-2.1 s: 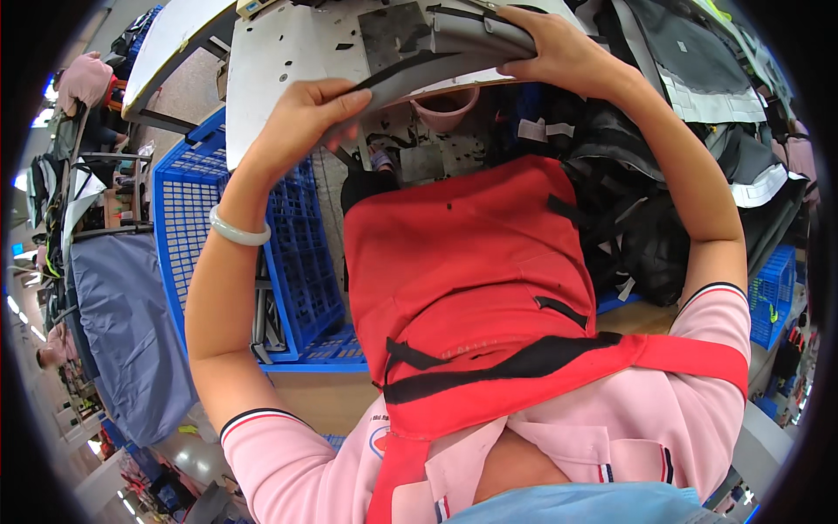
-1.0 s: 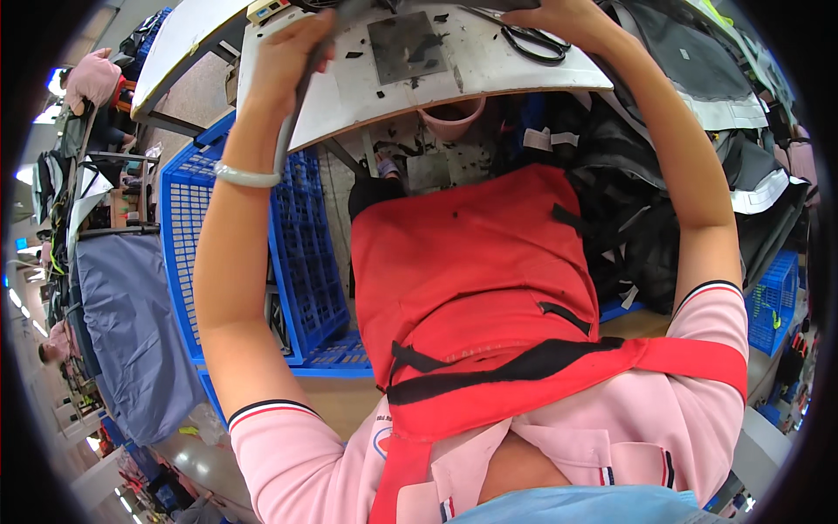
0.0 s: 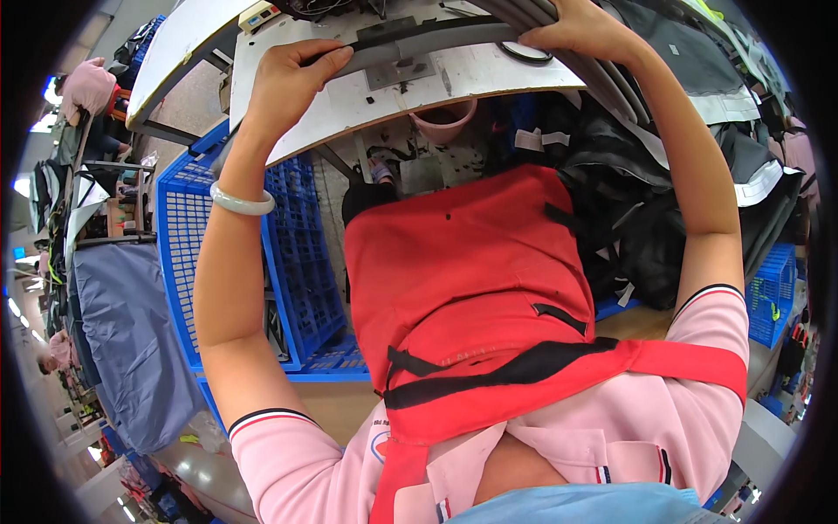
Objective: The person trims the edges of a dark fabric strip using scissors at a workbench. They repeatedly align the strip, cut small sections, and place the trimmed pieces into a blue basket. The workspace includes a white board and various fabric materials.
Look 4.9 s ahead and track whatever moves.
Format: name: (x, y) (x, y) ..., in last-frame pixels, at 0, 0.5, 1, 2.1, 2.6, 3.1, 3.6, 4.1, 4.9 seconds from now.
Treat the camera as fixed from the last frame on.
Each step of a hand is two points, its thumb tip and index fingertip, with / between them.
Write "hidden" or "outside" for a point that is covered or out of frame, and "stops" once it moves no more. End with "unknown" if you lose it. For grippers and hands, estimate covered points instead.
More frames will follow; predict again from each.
long gray strip with black edging: (406, 47) (393, 27) (322, 41) (407, 41) (402, 28) (292, 80) (290, 91) (327, 100) (510, 229)
bunch of gray fabric strips: (592, 68) (588, 60) (592, 66) (586, 58) (588, 52) (599, 56) (733, 334) hidden hidden
left hand: (349, 53)/(345, 51) (335, 38)/(333, 41) (298, 55)/(302, 56) (362, 46)/(358, 43) (355, 28)/(359, 29) (323, 17)/(333, 16) (285, 90)/(277, 89) (322, 94)/(322, 117) (443, 232)/(443, 235)
right hand: (529, 41)/(516, 15) (518, 22)/(513, 3) (536, 37)/(525, 9) (531, 40)/(527, 18) (527, 24)/(517, 5) (527, 13)/outside (727, 322)/(735, 287) (589, 242)/(590, 211) (498, 271)/(491, 276)

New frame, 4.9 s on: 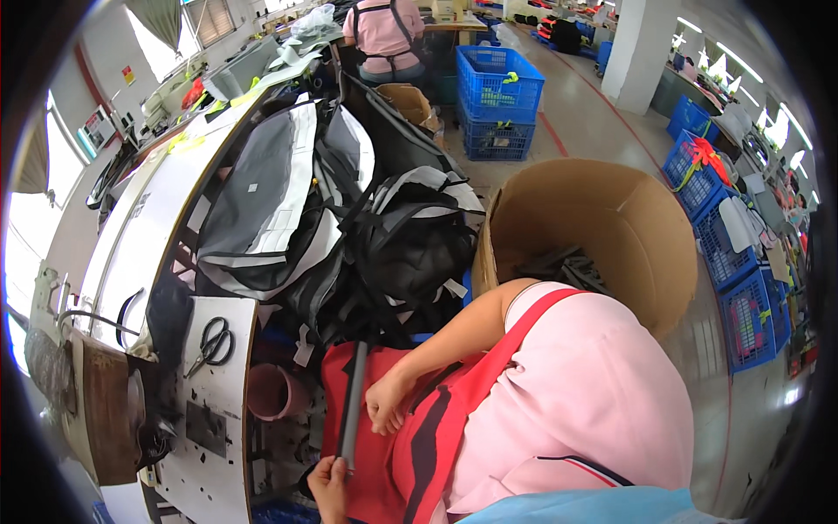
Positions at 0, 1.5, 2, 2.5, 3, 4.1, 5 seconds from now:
long gray strip with black edging: (352, 409) (191, 420) (230, 464) (261, 478) (205, 441) (194, 454) (235, 477)
bunch of gray fabric strips: hidden hidden (245, 414) (225, 386) (192, 388) (192, 391) (333, 301)
left hand: (339, 459)/(342, 460) (186, 441)/(188, 439) (216, 452)/(214, 452) (255, 473)/(269, 476) (198, 453)/(201, 449) (185, 449)/(188, 444) (225, 474)/(223, 474)
right hand: (375, 433)/(385, 434) (197, 402)/(191, 392) (272, 467)/(259, 471) (242, 435)/(226, 426) (213, 415)/(189, 388) (208, 410)/(178, 380) (354, 315)/(322, 300)

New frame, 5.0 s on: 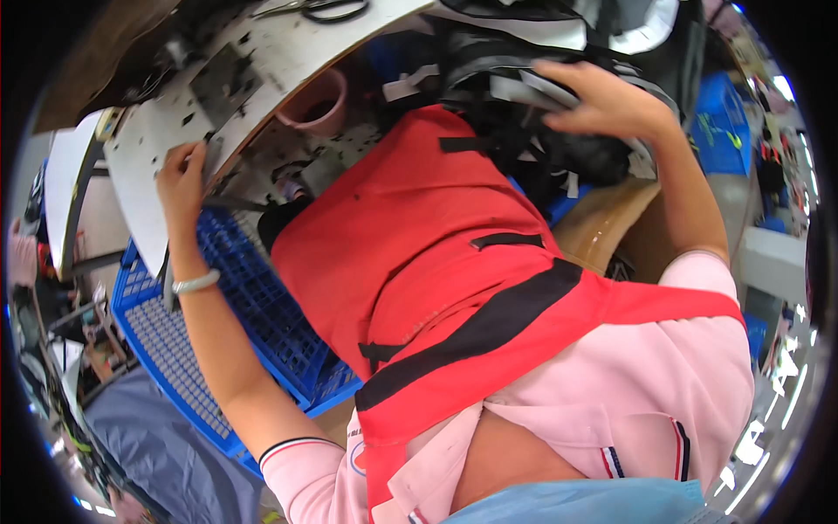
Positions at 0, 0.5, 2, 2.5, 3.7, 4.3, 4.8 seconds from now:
black-handled scissors: (321, 8) (321, 8) outside outside stops
long gray strip with black edging: (209, 155) (212, 153) (174, 87) (269, 120) (229, 84) (208, 68) (199, 73)
left hand: (201, 145)/(198, 144) (204, 146)/(203, 144) (172, 79)/(169, 76) (260, 93)/(261, 90) (202, 105)/(198, 109) (184, 84)/(188, 85) (178, 85)/(180, 82)
right hand: (555, 122)/(537, 74) (530, 77)/(519, 57) outside (286, 146)/(281, 129) (269, 63)/(252, 43) (241, 44)/(235, 29) (244, 41)/(237, 20)

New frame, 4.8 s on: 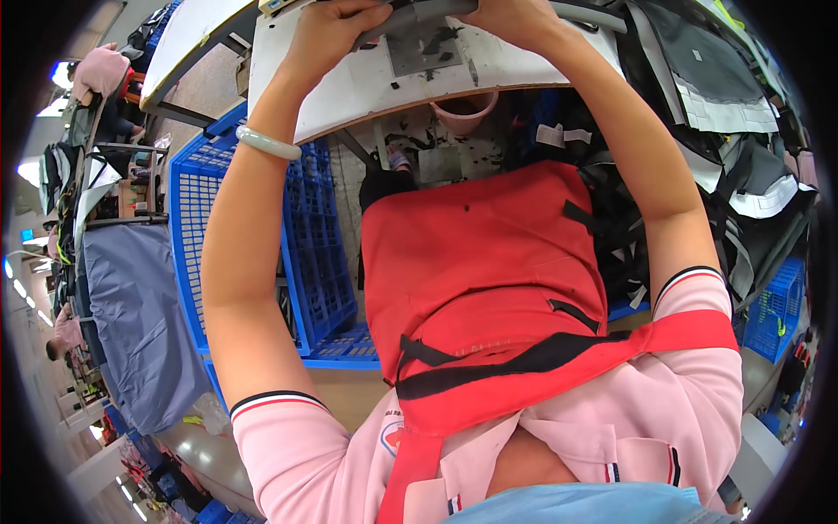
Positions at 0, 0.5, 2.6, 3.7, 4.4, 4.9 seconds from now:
long gray strip with black edging: (406, 17) (327, 114) (422, 64) (394, 20) (387, 12) (326, 57)
bunch of gray fabric strips: hidden (516, 55) (547, 42) (579, 46) (582, 47) (597, 61)
left hand: (383, 15)/(380, 12) (370, 40)/(364, 34) (392, 70)/(391, 78) (370, 18)/(375, 19) (365, 15)/(369, 18) (318, 51)/(325, 54)
right hand: (463, 18)/outside (449, 82)/(429, 63) (498, 65)/(503, 21) (477, 17)/outside (475, 12)/outside (519, 31)/outside

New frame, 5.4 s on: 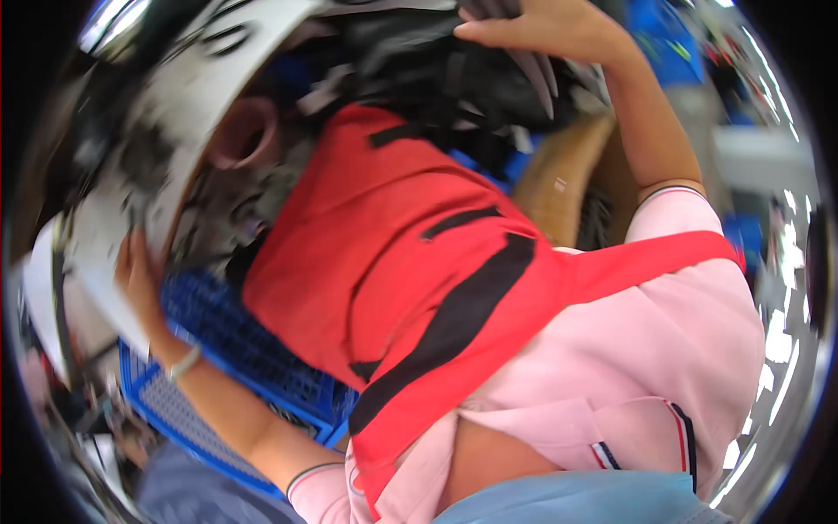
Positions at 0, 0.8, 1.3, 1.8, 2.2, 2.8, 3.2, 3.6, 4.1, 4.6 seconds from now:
black-handled scissors: (220, 39) (215, 30) (224, 169) (239, 194) (248, 172) (231, 32) stops
long gray strip with black edging: (138, 216) (148, 227) (173, 232) (185, 240) (188, 235) (186, 228) (196, 229) (201, 219) (244, 288) (257, 251)
left hand: (143, 233)/(142, 230) (151, 225)/(155, 227) (171, 243)/(165, 217) (186, 248)/(177, 220) (188, 249)/(181, 220) (195, 236)/(187, 219) (204, 238)/(204, 227) (216, 307)/(221, 318) (228, 312)/(241, 313) (233, 346)/(246, 313)
right hand: (475, 39)/outside (238, 25)/(235, 9) (246, 182)/(229, 145) (272, 226)/(243, 174) (259, 182)/(250, 162) (213, 223)/(202, 209) (207, 222)/(208, 212) (209, 117)/(184, 102) (259, 238)/(209, 238) (312, 50)/(281, 19)

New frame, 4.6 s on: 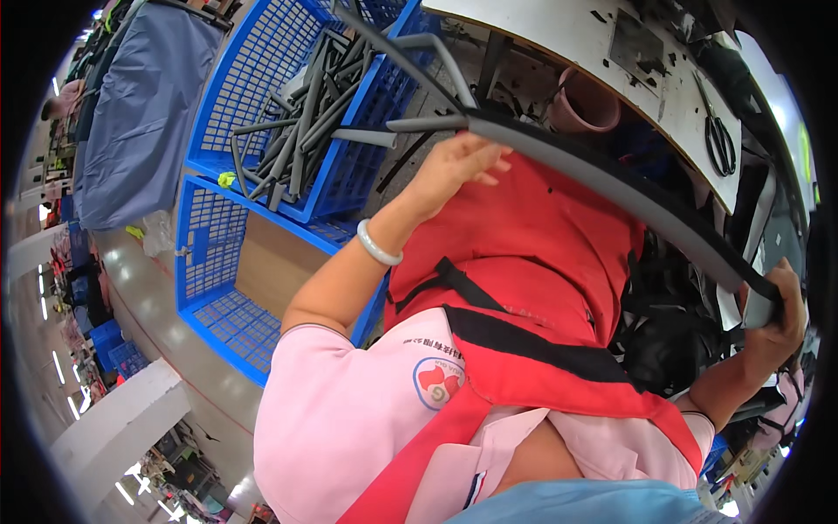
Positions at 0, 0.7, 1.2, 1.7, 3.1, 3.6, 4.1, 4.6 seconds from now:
black-handled scissors: (716, 135) (716, 135) (716, 135) (716, 135) (716, 135) (716, 135) (710, 127) (704, 118)
long gray strip with black edging: (596, 183) (588, 224) (561, 203) (549, 205) (668, 73) (663, 52) (655, 13) (613, 48)
left hand: (481, 137)/(502, 147) (369, 130)/(395, 137) (470, 156)/(459, 152) (461, 167)/(467, 154) (667, 64)/(653, 57) (656, 39)/(644, 33) (650, 8)/(642, 7) (631, 43)/(625, 40)
right hand: (746, 282)/(768, 282) (705, 312)/(730, 311) (654, 308)/(676, 284) (593, 308)/(600, 267) (685, 100)/(692, 82) (683, 79)/(687, 62) (700, 58)/(704, 49) (701, 143)/(705, 134)

